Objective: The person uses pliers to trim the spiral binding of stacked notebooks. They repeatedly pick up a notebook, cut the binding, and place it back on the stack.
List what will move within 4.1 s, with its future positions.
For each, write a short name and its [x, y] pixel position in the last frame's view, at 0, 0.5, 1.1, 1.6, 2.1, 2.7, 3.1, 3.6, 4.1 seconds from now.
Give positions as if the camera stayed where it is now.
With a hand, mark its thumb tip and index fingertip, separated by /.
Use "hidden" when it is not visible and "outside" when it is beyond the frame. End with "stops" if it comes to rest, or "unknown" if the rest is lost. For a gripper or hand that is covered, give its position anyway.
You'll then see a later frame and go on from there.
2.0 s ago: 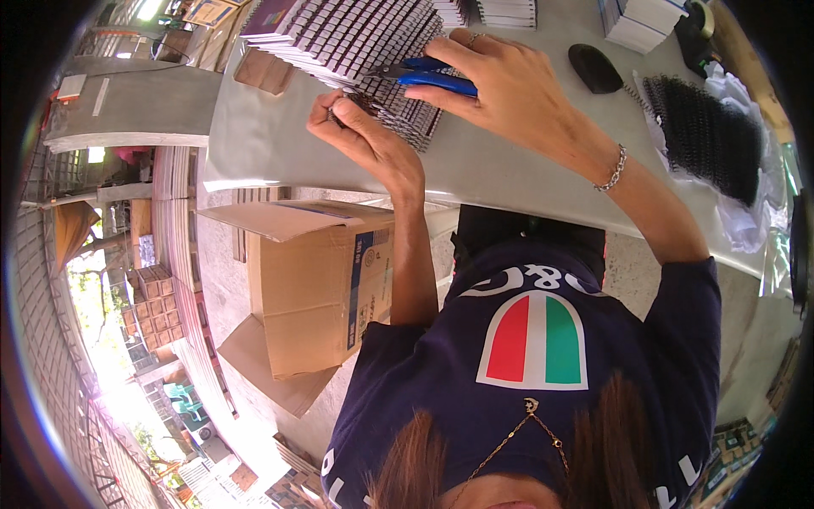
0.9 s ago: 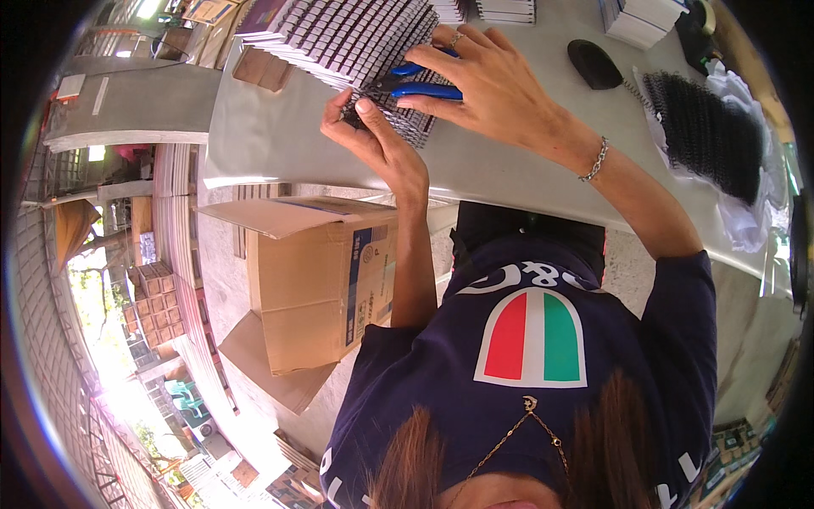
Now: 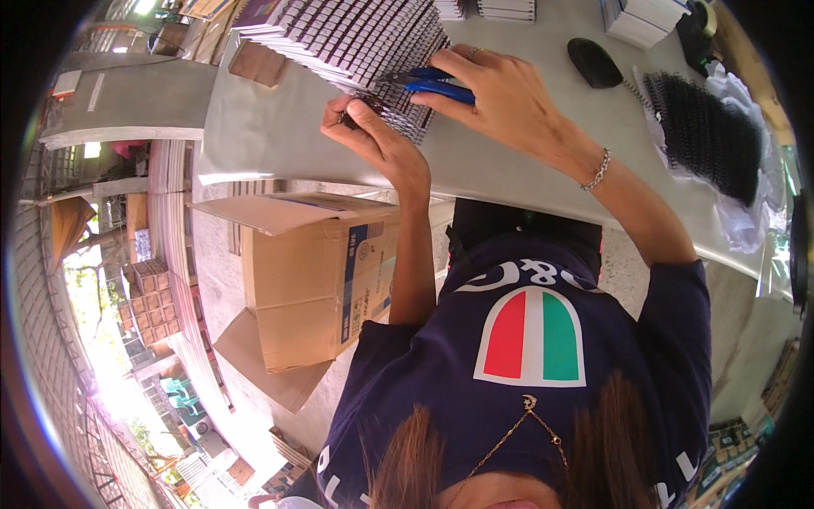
blue-handled cutting pliers: [426, 81] [418, 90] [423, 95] [432, 95] [426, 103] [427, 103] [440, 106] [429, 110] [439, 109]
bunch of black spiral offcuts: [350, 117] [359, 117] [366, 120] [364, 122] [371, 127] [379, 127] [381, 127] stops
left hand: [352, 107]/[351, 99] [365, 105]/[358, 99] [373, 109]/[361, 101] [358, 119]/[355, 108] [372, 118]/[367, 109] [386, 116]/[374, 108] [366, 130]/[358, 116] [387, 119]/[377, 112] [372, 129]/[367, 117]
right hand: [418, 108]/[435, 74] [416, 114]/[428, 77] [420, 119]/[430, 75] [427, 118]/[442, 81] [422, 125]/[439, 99] [424, 125]/[433, 88] [433, 130]/[446, 91] [425, 131]/[431, 91] [431, 130]/[442, 101]

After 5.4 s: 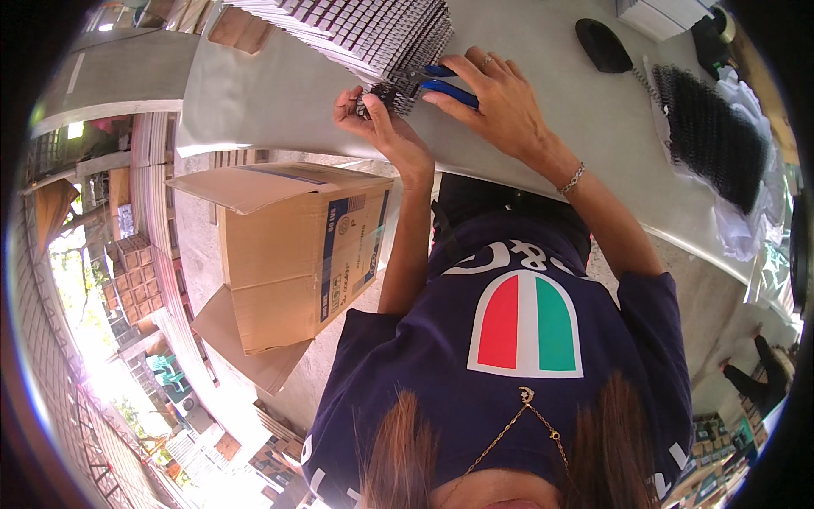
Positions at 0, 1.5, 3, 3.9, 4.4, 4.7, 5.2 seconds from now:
blue-handled cutting pliers: [438, 81] [432, 86] [441, 92] stops
bunch of black spiral offcuts: [374, 102] [384, 105] [391, 107] stops
left hand: [360, 99]/[352, 89] [392, 93]/[379, 86] [402, 98]/[389, 92] [398, 98]/[381, 93] [403, 103]/[390, 96] stops
right hand: [430, 104]/[443, 66] [428, 107]/[438, 71] [435, 112]/[445, 78] [441, 111]/[456, 83] stops

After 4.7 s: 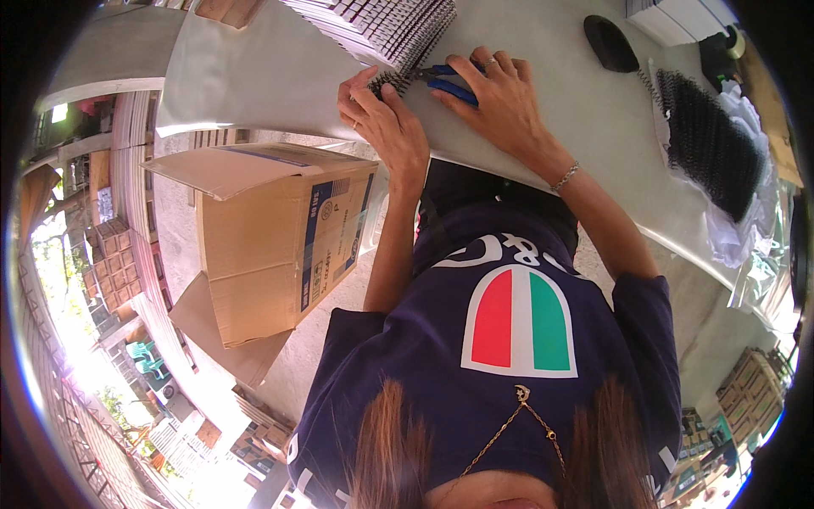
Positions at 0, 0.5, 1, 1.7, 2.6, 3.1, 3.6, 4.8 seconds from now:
blue-handled cutting pliers: [444, 79] [443, 80] [445, 81] [443, 81] [448, 81] [470, 75] [565, 61] [565, 61]
bunch of black spiral offcuts: [387, 87] [386, 88] [383, 88] [383, 89] [385, 87] [394, 89] [485, 96] [473, 64]
left hand: [392, 86]/[379, 72] [398, 86]/[384, 76] [394, 85]/[380, 79] [392, 86]/[376, 78] [395, 85]/[377, 78] [400, 91]/[384, 82] [485, 99]/[473, 76] [477, 211]/[487, 197]
right hand: [438, 94]/[453, 67] [438, 95]/[451, 66] [441, 96]/[454, 70] [439, 96]/[453, 68] [445, 97]/[457, 71] [465, 87]/[484, 62] [497, 145]/[504, 74] [460, 84]/[457, 60]

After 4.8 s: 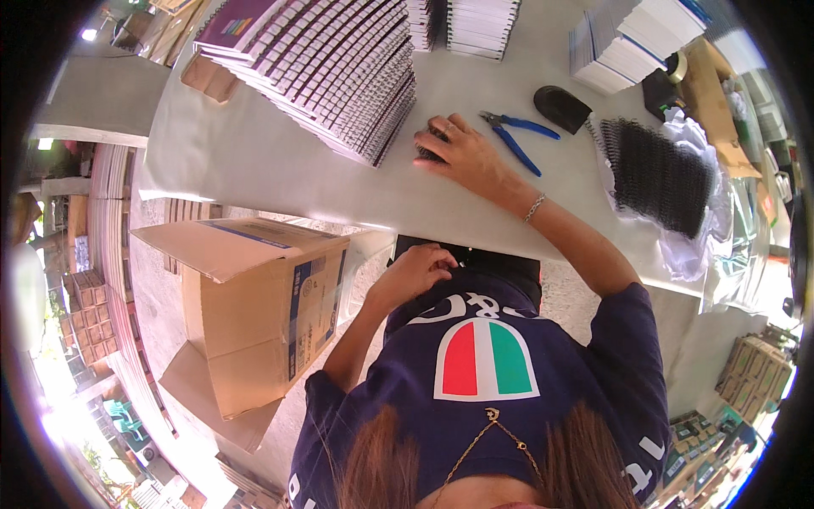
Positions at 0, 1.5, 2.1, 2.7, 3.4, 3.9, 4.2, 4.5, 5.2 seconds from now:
blue-handled cutting pliers: [514, 132] [514, 132] [514, 132] [514, 132] [514, 132] [519, 120] [455, 83] [388, 79] [333, 84]
bunch of black spiral offcuts: [432, 144] [739, 133] hidden hidden hidden hidden hidden hidden hidden
left hand: [445, 278]/[452, 264] [479, 170]/[481, 166] [480, 167]/[483, 165] [471, 182]/[483, 173] unknown
right hand: [422, 164]/[418, 141] [757, 145]/[747, 125] [709, 100]/[712, 95] [679, 88]/[674, 76] [503, 150]/[532, 117] [508, 140]/[521, 116] [439, 120]/[455, 67] [379, 127]/[403, 52] [322, 124]/[354, 51]

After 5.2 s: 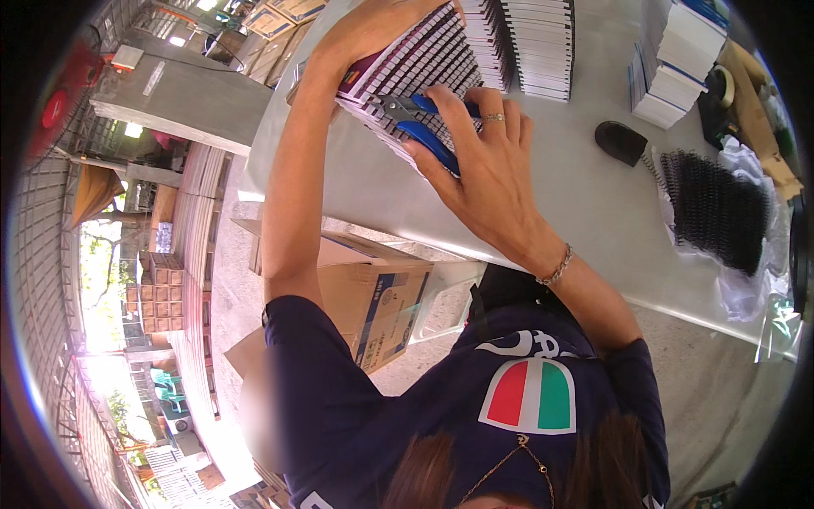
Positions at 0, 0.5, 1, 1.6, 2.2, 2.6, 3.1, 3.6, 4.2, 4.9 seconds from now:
blue-handled cutting pliers: [420, 121] [414, 145] [426, 133] [421, 147] [423, 137] [432, 136] [425, 147] [430, 149] [438, 154] [442, 157]
left hand: outside/[435, 5] outside/[437, 5] [460, 13]/[445, 21] [470, 13]/[449, 21] [457, 8]/[437, 15] [462, 8]/[440, 16] [466, 5]/[444, 17] [467, 6]/[446, 21] [464, 9]/[444, 16] outside/[449, 8]
right hand: [412, 151]/[434, 96] [415, 151]/[417, 145] [419, 161]/[436, 109] [408, 168]/[421, 151] [416, 164]/[434, 120] [424, 167]/[440, 127] [412, 181]/[419, 145] [421, 173]/[437, 135] [426, 178]/[445, 136] [429, 176]/[447, 140]

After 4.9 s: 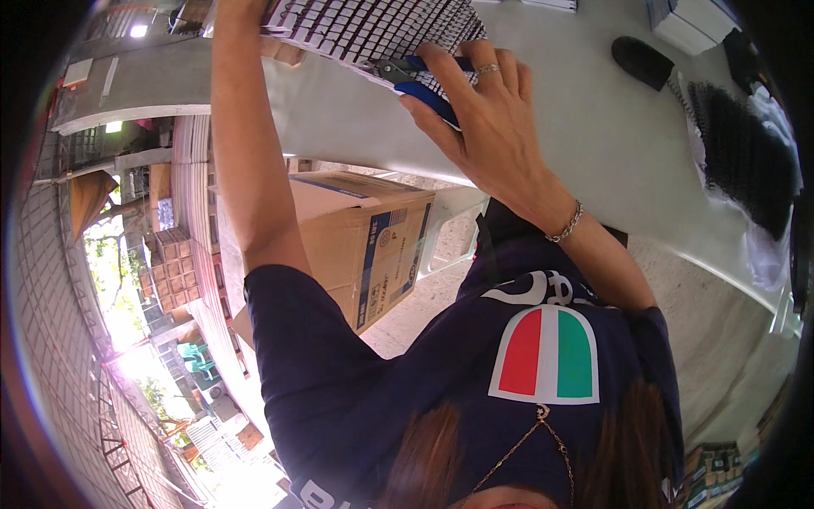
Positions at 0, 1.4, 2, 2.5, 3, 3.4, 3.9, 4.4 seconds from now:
blue-handled cutting pliers: [420, 79] [417, 98] [424, 97] [437, 101] [441, 101] [433, 135] [448, 106] [457, 108]
right hand: [405, 103]/[422, 57] [405, 120]/[418, 93] [412, 122]/[430, 82] [422, 124]/[439, 87] [427, 122]/[437, 91] [423, 126]/[428, 125] [431, 124]/[448, 92] [440, 130]/[457, 92]

